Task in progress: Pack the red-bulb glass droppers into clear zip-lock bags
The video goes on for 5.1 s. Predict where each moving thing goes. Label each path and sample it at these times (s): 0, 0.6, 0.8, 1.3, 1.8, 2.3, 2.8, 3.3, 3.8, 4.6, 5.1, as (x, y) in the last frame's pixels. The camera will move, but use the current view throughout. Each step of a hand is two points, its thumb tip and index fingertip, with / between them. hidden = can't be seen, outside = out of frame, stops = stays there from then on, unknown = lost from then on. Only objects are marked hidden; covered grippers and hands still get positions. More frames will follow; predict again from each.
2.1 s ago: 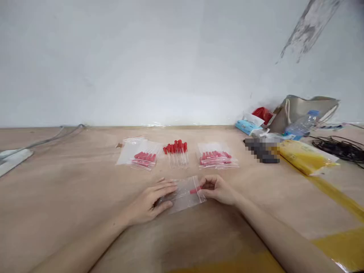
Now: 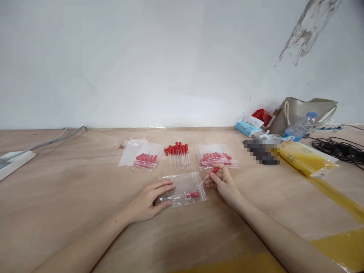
red-bulb glass dropper: (208, 177) (189, 187) (184, 191) stops
red-bulb glass dropper: hidden hidden hidden (187, 155) (193, 153) (214, 170) (207, 175) (185, 187) stops
red-bulb glass dropper: hidden hidden hidden hidden hidden hidden hidden hidden (188, 156) (192, 155) (214, 169)
right hand: (210, 172)/(215, 166) (200, 186)/(199, 182) (198, 187)/(193, 186) (193, 158)/(193, 155) (193, 153)/(192, 145) (212, 168)/(220, 157) (210, 171)/(216, 167) (197, 184)/(195, 179) (193, 163)/(191, 161) (190, 153)/(189, 149) (214, 166)/(218, 155)

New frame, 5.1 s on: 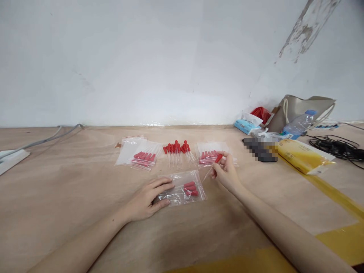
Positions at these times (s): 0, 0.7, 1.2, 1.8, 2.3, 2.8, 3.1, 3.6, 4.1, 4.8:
clear zip-lock bag: (181, 188) (181, 188) (181, 188) (181, 188) (181, 188) (181, 189) (182, 188) (182, 187) (182, 187) (197, 164)
red-bulb glass dropper: (213, 167) (206, 173) (185, 181) (178, 180) (178, 180) (178, 180) (178, 180) (178, 180) (178, 180) hidden
red-bulb glass dropper: hidden hidden (187, 150) (187, 148) (195, 145) (215, 163) (194, 177) (180, 183) (180, 183) hidden
left hand: (169, 200)/(177, 186) (169, 200)/(176, 183) (168, 200)/(176, 182) (168, 201)/(177, 186) (168, 201)/(177, 184) (168, 199)/(177, 183) (168, 200)/(175, 180) (168, 200)/(177, 183) (167, 200)/(176, 186) (143, 165)/(143, 157)
right hand: (213, 164)/(217, 153) (209, 169)/(213, 168) (196, 180)/(192, 175) (186, 146)/(188, 144) (192, 140)/(191, 141) (217, 158)/(222, 154) (203, 171)/(204, 170) (198, 179)/(195, 174) (189, 154)/(189, 154) (203, 157)/(206, 159)

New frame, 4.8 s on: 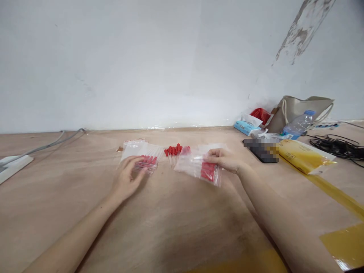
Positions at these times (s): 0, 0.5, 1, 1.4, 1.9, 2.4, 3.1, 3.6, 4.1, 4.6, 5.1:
clear zip-lock bag: (198, 167) (210, 155) stops
clear zip-lock bag: hidden (130, 152) (119, 153) (168, 180) (175, 192) (178, 193) (179, 195) (181, 195) (182, 195) (182, 195) (179, 195)
red-bulb glass dropper: hidden hidden (191, 155) (191, 156) (194, 151) (207, 169) (186, 189) (183, 197) stops
red-bulb glass dropper: hidden hidden hidden hidden hidden hidden hidden (190, 157) (190, 157) (195, 152) (211, 172)
left hand: (145, 169)/(145, 160) (128, 164)/(130, 160) (106, 157)/(103, 152) (146, 171)/(148, 158) (168, 200)/(173, 185) (168, 204)/(176, 187) (170, 205)/(178, 182) (170, 206)/(177, 189) stops
right hand: (204, 159)/(207, 161) (213, 150)/(217, 147) (197, 158)/(198, 160) (193, 154)/(194, 156) (195, 155)/(194, 144) (205, 167)/(213, 157) (195, 192)/(195, 188) (199, 189)/(194, 192) (189, 159)/(190, 158) (192, 158)/(192, 144) (213, 168)/(218, 163)

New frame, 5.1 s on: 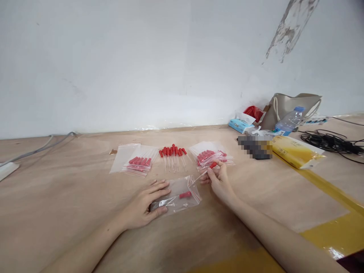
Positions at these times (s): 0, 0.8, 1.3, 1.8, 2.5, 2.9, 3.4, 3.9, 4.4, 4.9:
red-bulb glass dropper: (206, 171) (188, 187) (177, 196) stops
red-bulb glass dropper: hidden hidden (186, 157) (194, 162) (208, 170) (205, 174) (192, 183) (180, 190) (176, 193) (176, 193)
right hand: (208, 167)/(214, 162) (194, 188)/(194, 186) (198, 174)/(194, 175) unknown

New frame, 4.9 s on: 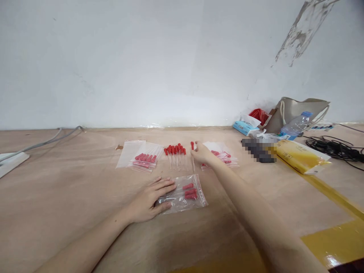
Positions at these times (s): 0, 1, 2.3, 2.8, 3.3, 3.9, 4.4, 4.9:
red-bulb glass dropper: (193, 154) (209, 173) (181, 188) stops
red-bulb glass dropper: hidden hidden (183, 156) (184, 156) (221, 165) (210, 175) (200, 177) (188, 183)
left hand: (171, 204)/(178, 186) (170, 203)/(178, 184) (171, 203)/(178, 185) (169, 201)/(169, 194) (170, 202)/(177, 187) (170, 201)/(177, 186) (171, 202)/(178, 182) (170, 202)/(178, 182)
right hand: (191, 151)/(190, 143) (210, 171)/(215, 165) (205, 175)/(200, 170) (185, 156)/(185, 151) (220, 162)/(227, 152) (211, 173)/(216, 168) (203, 177)/(208, 172) (199, 183)/(199, 175)

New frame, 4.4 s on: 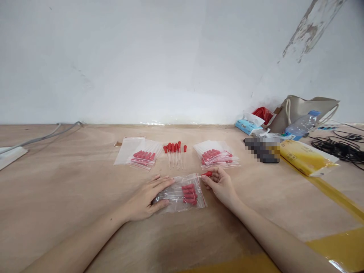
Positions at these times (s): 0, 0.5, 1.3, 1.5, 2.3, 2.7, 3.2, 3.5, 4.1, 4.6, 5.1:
clear zip-lock bag: (180, 193) (180, 193) (180, 194) (180, 195) (202, 174) (206, 157) (202, 158) (199, 156) stops
clear zip-lock bag: hidden hidden hidden hidden hidden (129, 150) (131, 142) (177, 173) (175, 184) (172, 189) (177, 190)
red-bulb glass dropper: (200, 176) (187, 182) (179, 185) (179, 185) hidden hidden hidden hidden hidden hidden hidden
red-bulb glass dropper: hidden hidden hidden hidden hidden hidden hidden (179, 150) (181, 151) (200, 146) (212, 170)
left hand: (169, 201)/(177, 181) (168, 201)/(176, 180) (167, 200)/(177, 184) (167, 202)/(177, 186) (134, 159)/(137, 153) (123, 160)/(125, 159) (121, 151)/(123, 146) (155, 186)/(164, 184) (161, 206)/(170, 204) (164, 193)/(166, 183) (167, 208)/(175, 187)
right hand: (203, 176)/(208, 171) (198, 182)/(198, 174) (192, 179)/(193, 179) (193, 179)/(197, 179) (217, 164)/(217, 167) (209, 159)/(212, 153) (197, 167)/(195, 167) (191, 165)/(191, 166) (183, 151)/(183, 149) (198, 146)/(207, 132) (211, 168)/(220, 161)

